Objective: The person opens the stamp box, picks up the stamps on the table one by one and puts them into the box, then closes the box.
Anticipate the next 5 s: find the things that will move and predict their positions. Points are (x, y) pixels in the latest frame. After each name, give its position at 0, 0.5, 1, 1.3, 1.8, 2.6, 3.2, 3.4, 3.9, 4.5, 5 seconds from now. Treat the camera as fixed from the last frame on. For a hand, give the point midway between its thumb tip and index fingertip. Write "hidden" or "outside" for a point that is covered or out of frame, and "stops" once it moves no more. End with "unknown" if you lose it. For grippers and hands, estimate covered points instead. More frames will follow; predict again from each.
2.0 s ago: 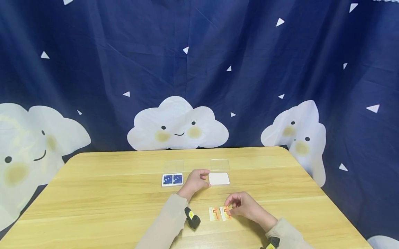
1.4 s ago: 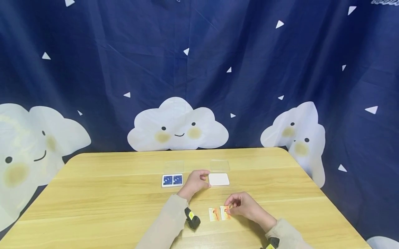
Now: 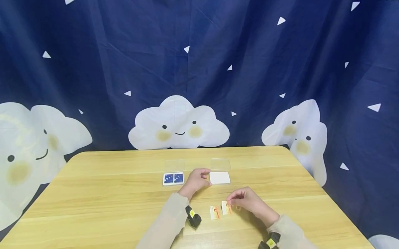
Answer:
white and orange stamp: (227, 207) (228, 201) (228, 189) (223, 184) (219, 178) (216, 177) stops
right hand: (227, 203) (229, 197) (229, 185) (225, 180) (221, 174) stops

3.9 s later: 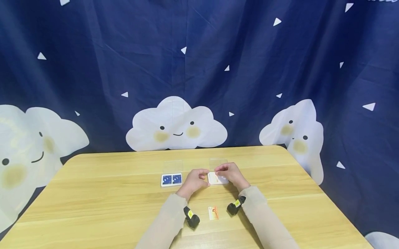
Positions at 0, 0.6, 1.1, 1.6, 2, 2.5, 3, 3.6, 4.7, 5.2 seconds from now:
right hand: (215, 173) (215, 173) (217, 173) (216, 180) (217, 188) (216, 200) (215, 210) (215, 213) stops

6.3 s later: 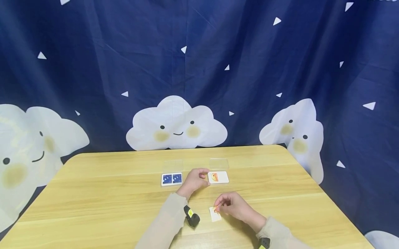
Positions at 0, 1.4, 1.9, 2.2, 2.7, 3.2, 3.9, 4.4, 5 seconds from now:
white and orange stamp: (215, 214) (226, 186) (224, 177) stops
right hand: (216, 210) (227, 183) (225, 174) stops

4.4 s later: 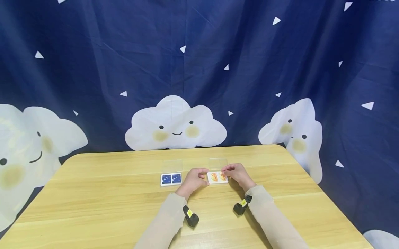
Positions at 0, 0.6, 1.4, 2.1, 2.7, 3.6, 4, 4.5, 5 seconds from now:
right hand: (222, 173) (222, 173) (223, 171) (227, 162) (225, 160) (224, 163) stops

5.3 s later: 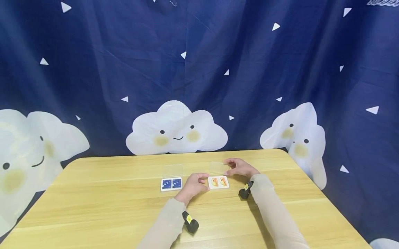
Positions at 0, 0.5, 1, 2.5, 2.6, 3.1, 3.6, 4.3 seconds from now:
clear plastic box lid: (219, 168) (222, 167) (223, 171) (218, 182) stops
right hand: (224, 169) (227, 169) (229, 172) (224, 183) stops

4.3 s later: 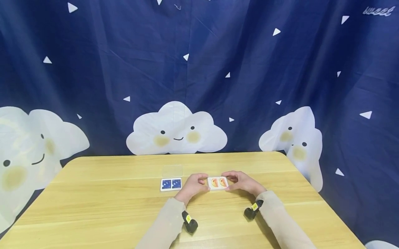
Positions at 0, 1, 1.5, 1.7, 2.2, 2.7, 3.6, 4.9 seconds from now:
left hand: (208, 184) (208, 185) (208, 185) (208, 185) (207, 184) (207, 184) (207, 185) (189, 177)
right hand: (223, 183) (224, 183) (224, 183) (223, 183) (223, 183) (224, 183) (224, 183) (207, 172)

